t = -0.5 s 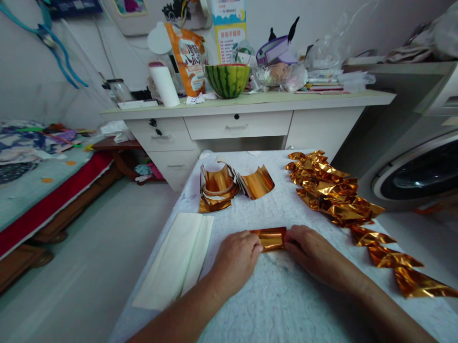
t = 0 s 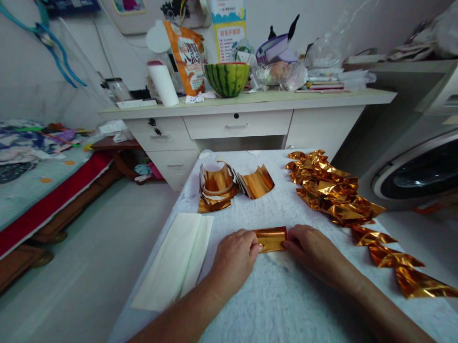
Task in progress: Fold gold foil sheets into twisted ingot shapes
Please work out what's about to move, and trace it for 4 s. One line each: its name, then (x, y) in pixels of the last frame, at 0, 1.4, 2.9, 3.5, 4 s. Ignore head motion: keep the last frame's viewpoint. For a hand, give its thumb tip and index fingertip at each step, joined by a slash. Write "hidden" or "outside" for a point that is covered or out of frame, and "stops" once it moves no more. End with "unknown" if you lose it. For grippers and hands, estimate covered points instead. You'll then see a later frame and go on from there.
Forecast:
left hand: (257, 247)/(256, 251) (255, 247)/(265, 244) (264, 259)/(266, 261) (251, 249)/(254, 249) (250, 251)/(254, 247)
right hand: (285, 240)/(289, 248) (285, 242)/(290, 248) (280, 240)/(279, 247) (266, 245)/(274, 242) (264, 247)/(274, 241)

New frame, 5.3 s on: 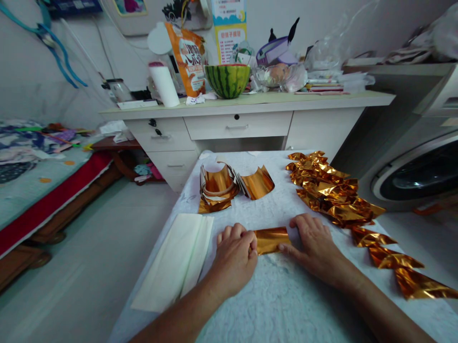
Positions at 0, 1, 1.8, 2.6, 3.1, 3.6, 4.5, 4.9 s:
gold foil sheet with white backing: (269, 240) (268, 242) (270, 233) (268, 227) (256, 236) (270, 226) (270, 245) (273, 248)
left hand: (252, 251)/(255, 251) (243, 254)/(252, 234) (253, 233)/(251, 235) (269, 251)/(277, 232) (266, 240)/(260, 237) (250, 229)/(249, 235) (255, 246)/(264, 246) (261, 249)/(274, 248)
right hand: (281, 243)/(290, 230) (290, 244)/(287, 228) (288, 232)/(290, 239) (280, 234)/(277, 239) (274, 257)/(259, 237) (283, 229)/(286, 218) (285, 235)/(280, 238) (297, 246)/(283, 242)

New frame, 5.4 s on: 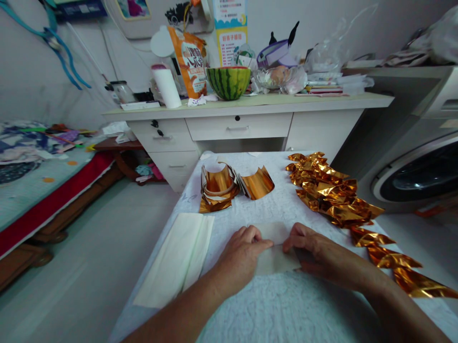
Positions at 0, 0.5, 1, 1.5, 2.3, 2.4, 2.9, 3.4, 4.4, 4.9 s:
gold foil sheet with white backing: (274, 248) (272, 246) (269, 241) (270, 240) (271, 239) (271, 239) (269, 239) (267, 239) (268, 230) (268, 230)
left hand: (257, 249)/(275, 248) (262, 257)/(275, 247) (270, 265)/(265, 254) (259, 244)/(262, 249) (256, 243)/(256, 245) (256, 243)/(254, 242) (255, 243)/(247, 237) (256, 246)/(249, 242) (257, 236)/(254, 234) (258, 234)/(256, 236)
right hand: (306, 265)/(284, 257) (293, 258)/(291, 268) (290, 248)/(285, 253) (287, 243)/(290, 249) (288, 241)/(285, 230) (289, 241)/(285, 230) (289, 242)/(288, 237) (288, 242)/(289, 239) (288, 229)/(291, 236) (289, 228)/(292, 235)

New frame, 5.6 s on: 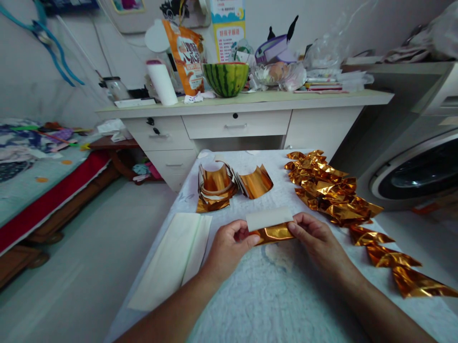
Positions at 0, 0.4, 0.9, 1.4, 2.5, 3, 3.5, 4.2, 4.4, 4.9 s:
gold foil sheet with white backing: (270, 227) (269, 227) (267, 230) (265, 233) (265, 233) (265, 235) (263, 235) (262, 234) (262, 235) (266, 234)
left hand: (258, 236)/(254, 238) (254, 231)/(249, 239) (253, 233)/(249, 243) (248, 236)/(247, 243) (248, 236)/(245, 238) (253, 237)/(261, 240) (257, 245)/(256, 238) (247, 246)/(253, 238) stops
right hand: (288, 222)/(290, 231) (286, 222)/(289, 231) (283, 227)/(287, 236) (281, 230)/(285, 239) (282, 230)/(284, 231) (277, 233)/(273, 239) (266, 238)/(273, 238) (267, 240)/(273, 237) (275, 238)/(277, 235) (289, 235)/(282, 230)

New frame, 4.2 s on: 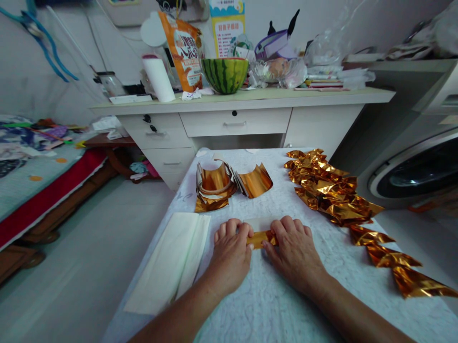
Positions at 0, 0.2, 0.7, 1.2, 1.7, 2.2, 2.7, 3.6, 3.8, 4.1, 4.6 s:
left hand: (246, 246)/(252, 238) (245, 246)/(254, 239) (244, 245)/(254, 239) (249, 246)/(262, 246) (257, 242)/(259, 246) (247, 248)/(259, 248) (261, 264)/(262, 257) (258, 249)/(259, 255) (256, 249)/(259, 253) (256, 247)/(260, 253) (254, 248)/(260, 249)
right hand: (266, 240)/(272, 236) (274, 238)/(276, 235) (289, 235)/(281, 230) (286, 245)/(275, 243) (277, 247)/(270, 246) (273, 250)/(266, 254) (269, 253)/(269, 257) (272, 245)/(273, 252) stops

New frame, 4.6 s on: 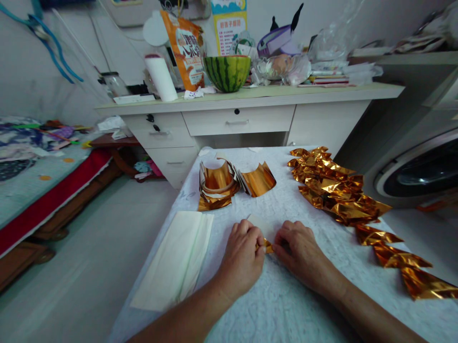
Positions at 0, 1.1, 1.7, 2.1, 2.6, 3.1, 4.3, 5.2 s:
left hand: (257, 247)/(263, 248) (262, 250)/(263, 250) (260, 249)/(262, 250) (261, 249)/(262, 250) (258, 250)/(263, 251) (256, 249)/(264, 251) (245, 235)/(246, 213) (262, 238)/(254, 214)
right hand: (275, 243)/(276, 251) (276, 243)/(277, 252) (276, 243)/(277, 250) (269, 243)/(277, 245) (279, 244)/(277, 238) (284, 241)/(281, 235) (276, 250)/(274, 232) (281, 232)/(278, 227)

